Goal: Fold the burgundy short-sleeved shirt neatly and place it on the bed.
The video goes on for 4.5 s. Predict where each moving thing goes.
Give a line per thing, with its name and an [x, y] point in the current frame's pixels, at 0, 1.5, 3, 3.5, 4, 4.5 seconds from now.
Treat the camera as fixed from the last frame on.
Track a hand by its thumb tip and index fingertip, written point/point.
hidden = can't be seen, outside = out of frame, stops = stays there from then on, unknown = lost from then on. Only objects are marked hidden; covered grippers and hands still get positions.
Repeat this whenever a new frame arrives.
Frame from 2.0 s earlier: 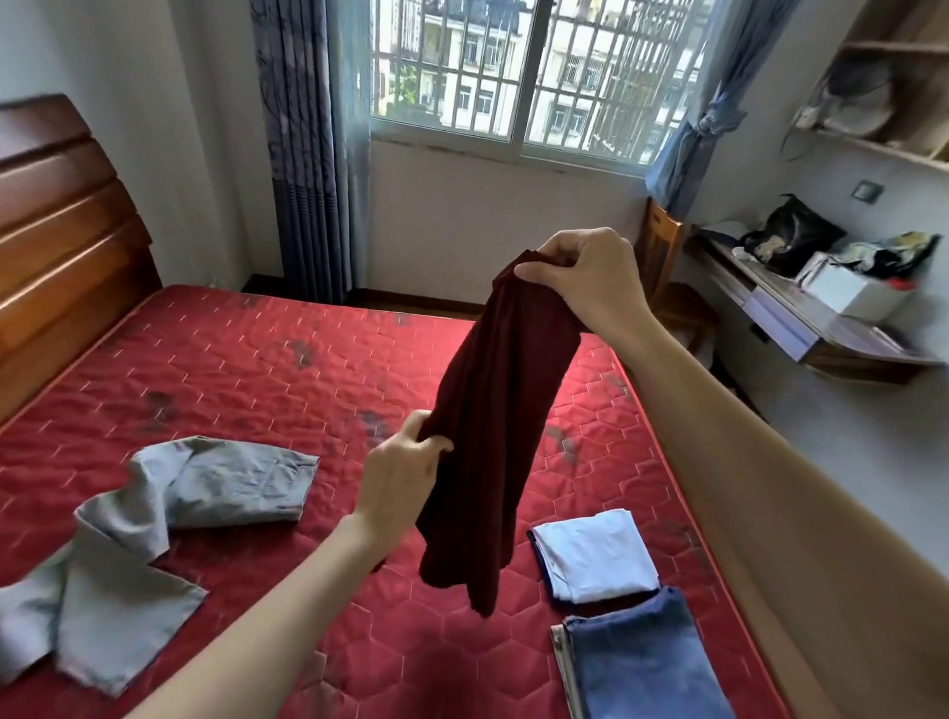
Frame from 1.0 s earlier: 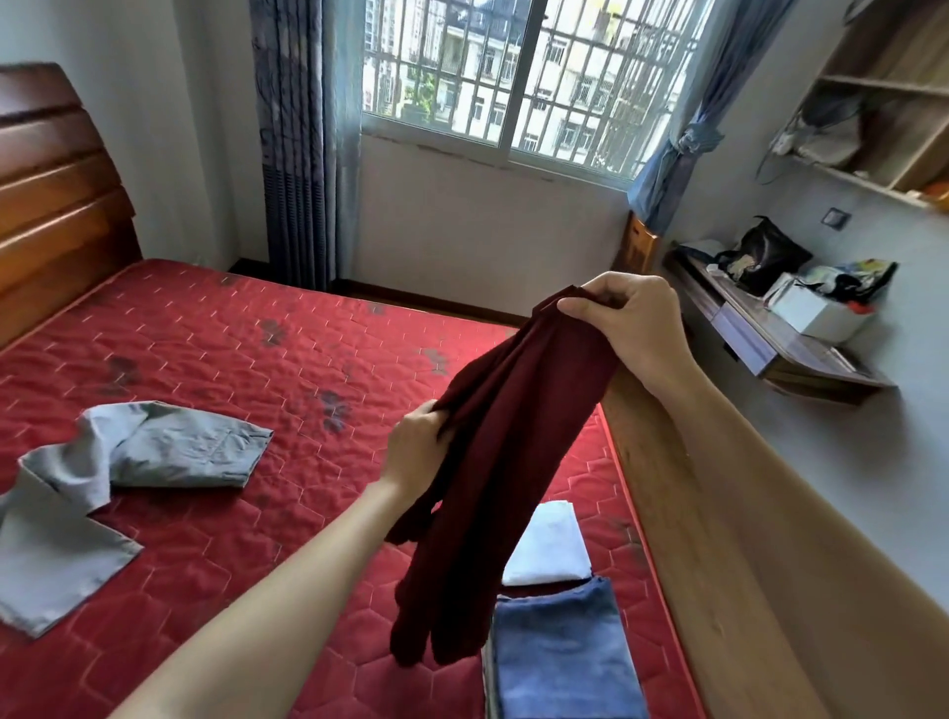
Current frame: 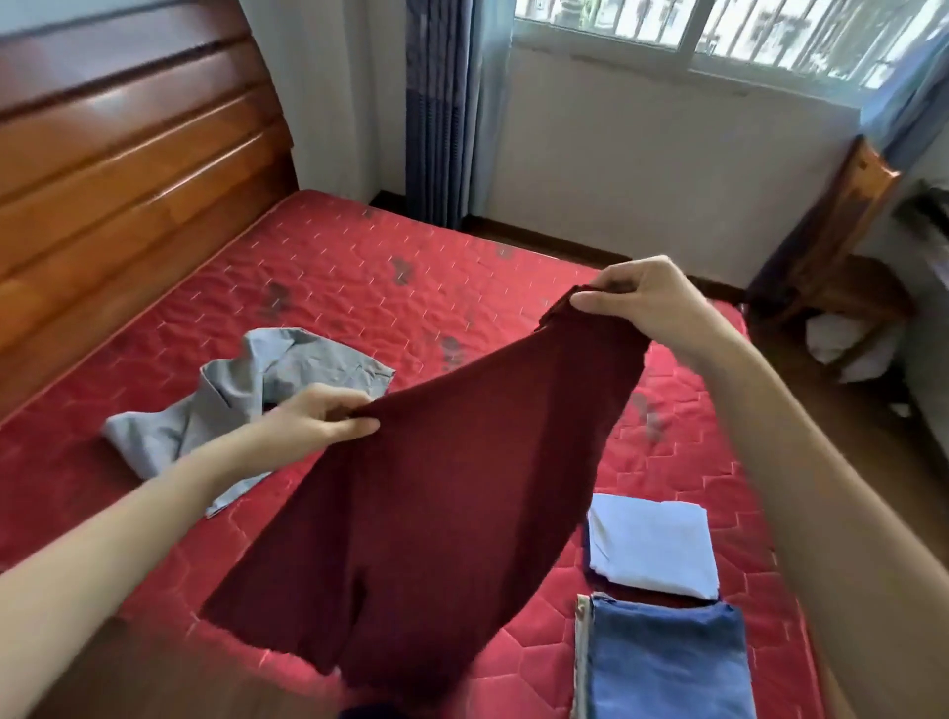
burgundy short-sleeved shirt: [452, 497] [437, 478] [442, 513] [444, 516] [445, 530] [449, 538]
left hand: [381, 425]/[380, 433] [415, 535]/[409, 512] [395, 587]/[376, 574] [410, 618]/[393, 594] [398, 672]/[394, 672] [386, 683]/[370, 668]
right hand: [571, 301]/[581, 307] [470, 529]/[478, 509] [499, 599]/[512, 597] [489, 629]/[490, 631] [504, 685]/[513, 699] [497, 716]/[496, 698]

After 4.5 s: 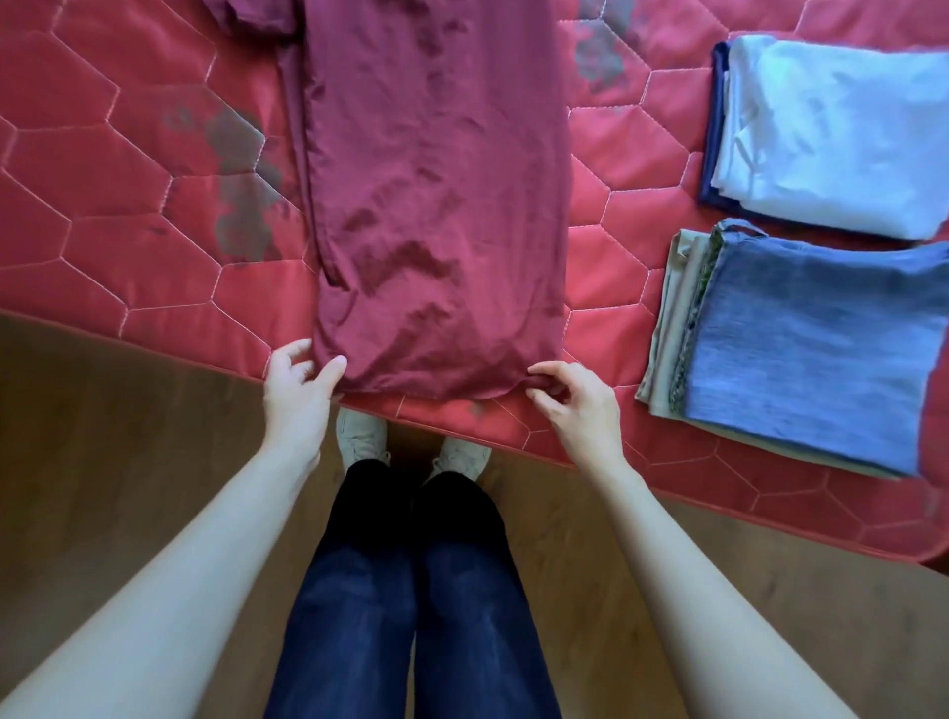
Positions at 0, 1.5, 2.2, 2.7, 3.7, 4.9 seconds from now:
burgundy short-sleeved shirt: [437, 96] [431, 48] [433, 68] [410, 54] outside outside
left hand: [343, 358]/[315, 337] [364, 243]/[349, 229] [335, 328]/[315, 320] [289, 119]/[256, 81] outside outside
right hand: [528, 397]/[527, 375] [536, 239]/[533, 245] [573, 327]/[590, 319] [396, 134]/[418, 74] [230, 53]/[280, 4] [233, 57]/[268, 19]

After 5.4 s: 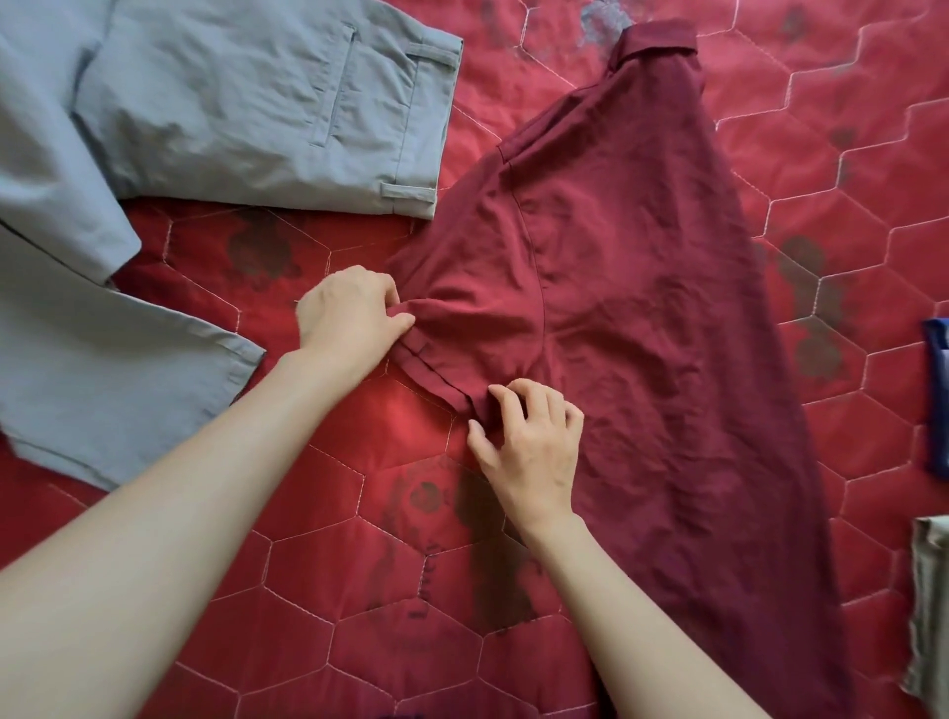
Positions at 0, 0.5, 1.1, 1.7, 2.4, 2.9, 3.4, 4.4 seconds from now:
burgundy short-sleeved shirt: [675, 393] [661, 390] [650, 391] [653, 398] [690, 381] [674, 385] [641, 367] [651, 350]
left hand: [416, 302]/[397, 300] [373, 307]/[373, 294] [424, 243]/[411, 252] [371, 280]/[371, 275] [526, 172]/[542, 150] [528, 237]/[526, 184] [540, 220]/[523, 177] [567, 268]/[545, 223]
right hand: [480, 415]/[498, 393] [480, 419]/[471, 401] [462, 381]/[463, 381] [453, 395]/[446, 365] [601, 335]/[598, 320] [563, 342]/[611, 295] [594, 175]/[592, 140] [498, 133]/[502, 125]

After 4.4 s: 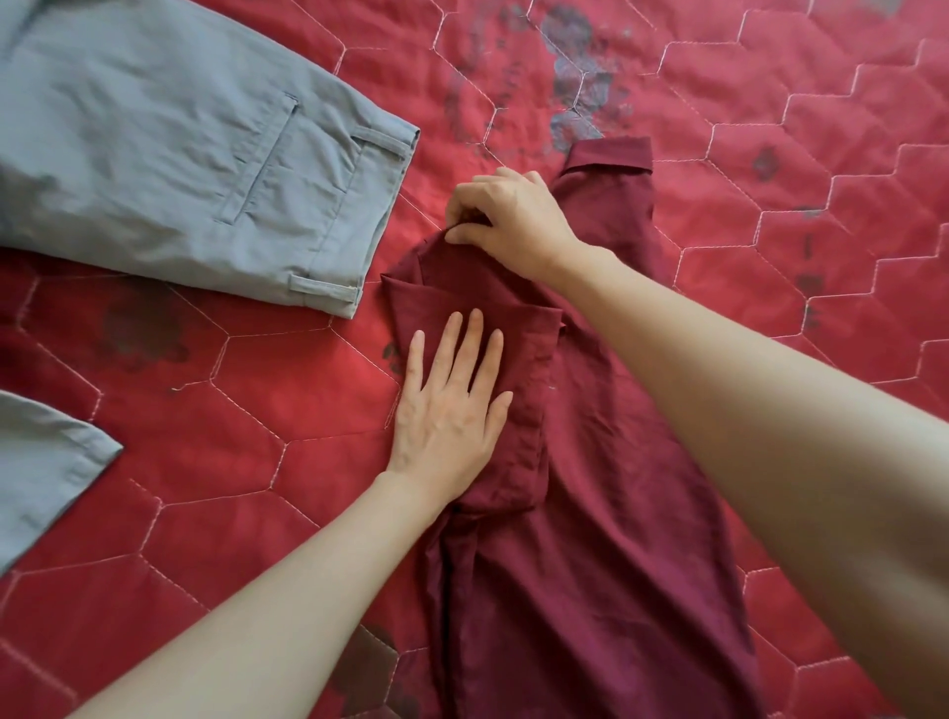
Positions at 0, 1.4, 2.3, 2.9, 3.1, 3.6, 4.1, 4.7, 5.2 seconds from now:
burgundy short-sleeved shirt: [586, 497] [584, 529] [595, 607] [612, 685] outside outside outside [550, 417] [547, 409]
left hand: [502, 388]/[487, 331] [493, 538]/[492, 475] outside/[571, 671] outside outside outside outside [453, 348]/[427, 322] [435, 287]/[400, 279]
right hand: [445, 229]/[452, 221] [593, 384]/[600, 331] [591, 706]/[587, 642] outside outside outside outside [605, 301]/[641, 247] [634, 268]/[660, 236]

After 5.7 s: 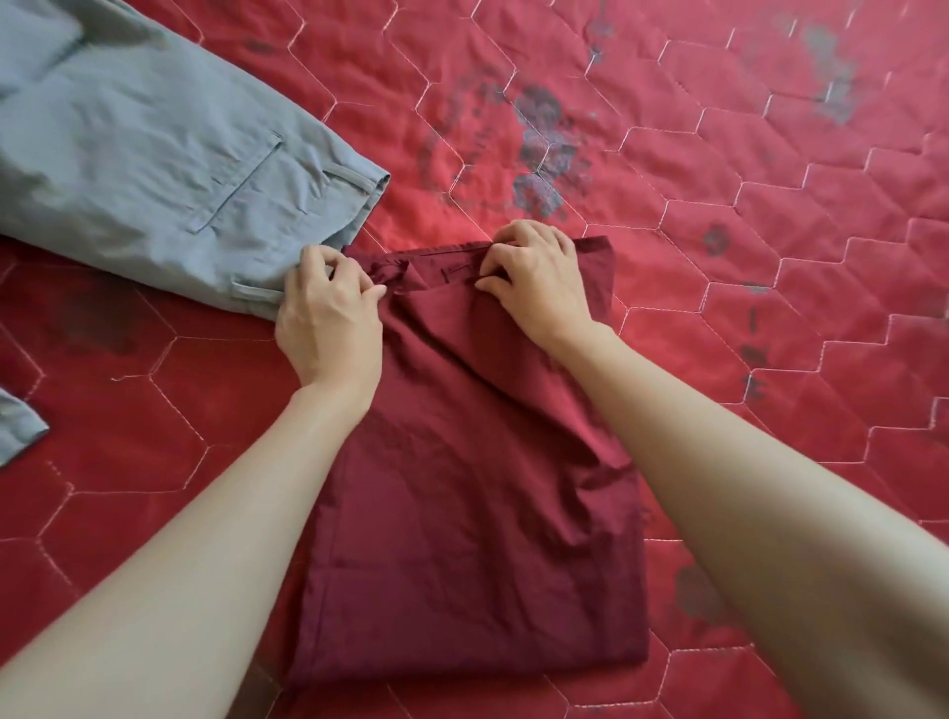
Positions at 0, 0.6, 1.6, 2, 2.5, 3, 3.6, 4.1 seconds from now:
burgundy short-sleeved shirt: [477, 452] [478, 448] [472, 432] [474, 454] [475, 520] [473, 600] [468, 580] [463, 566]
left hand: [374, 286]/[358, 293] [387, 272]/[388, 257] [429, 570]/[424, 505] [369, 638]/[343, 577] [332, 693]/[310, 713] outside/[454, 650] [460, 521]/[453, 460] [440, 439]/[437, 382]
right hand: [480, 280]/[485, 269] [466, 271]/[466, 242] [509, 526]/[513, 473] [594, 611]/[637, 566] [627, 664]/[635, 656] [483, 718]/[480, 647] [486, 521]/[486, 466] [477, 421]/[485, 366]

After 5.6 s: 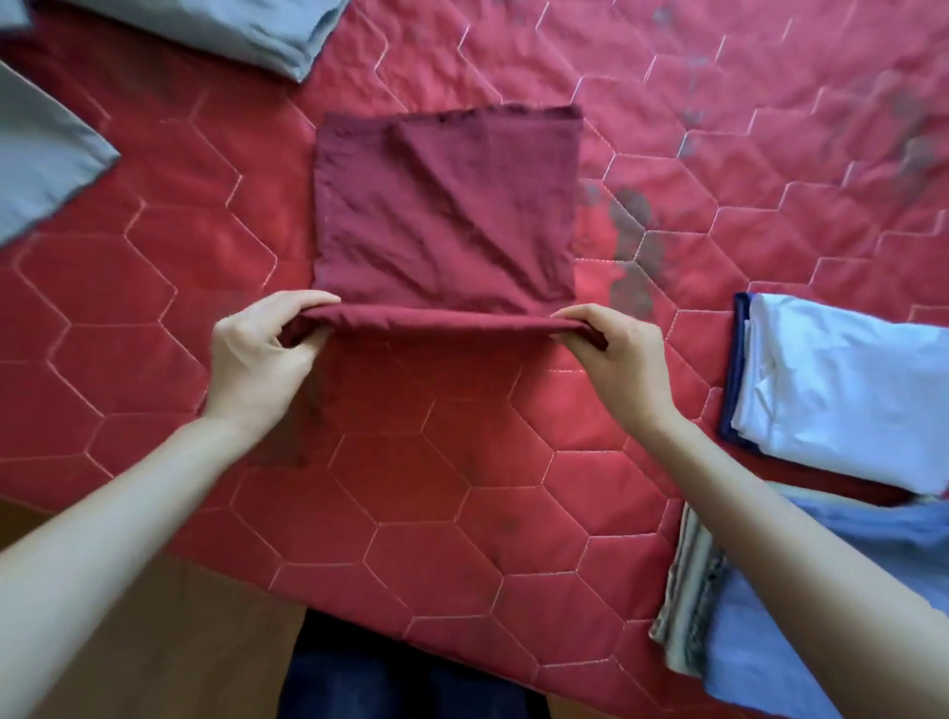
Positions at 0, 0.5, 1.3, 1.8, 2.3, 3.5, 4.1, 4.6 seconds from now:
burgundy short-sleeved shirt: [448, 245] [448, 179] [449, 192] [446, 181] [432, 219] [816, 303] [861, 405] [878, 402]
left hand: [332, 326]/[341, 301] [350, 120]/[335, 90] [387, 164]/[379, 117] [359, 170]/[335, 121] [357, 206]/[335, 155] [747, 233]/[749, 160] [810, 372]/[797, 328] [840, 366]/[830, 320]
right hand: [556, 334]/[555, 319] [526, 98]/[544, 105] [509, 151]/[537, 119] [526, 178]/[556, 144] [507, 213]/[533, 177] [917, 321]/outside [937, 406]/outside [948, 403]/outside

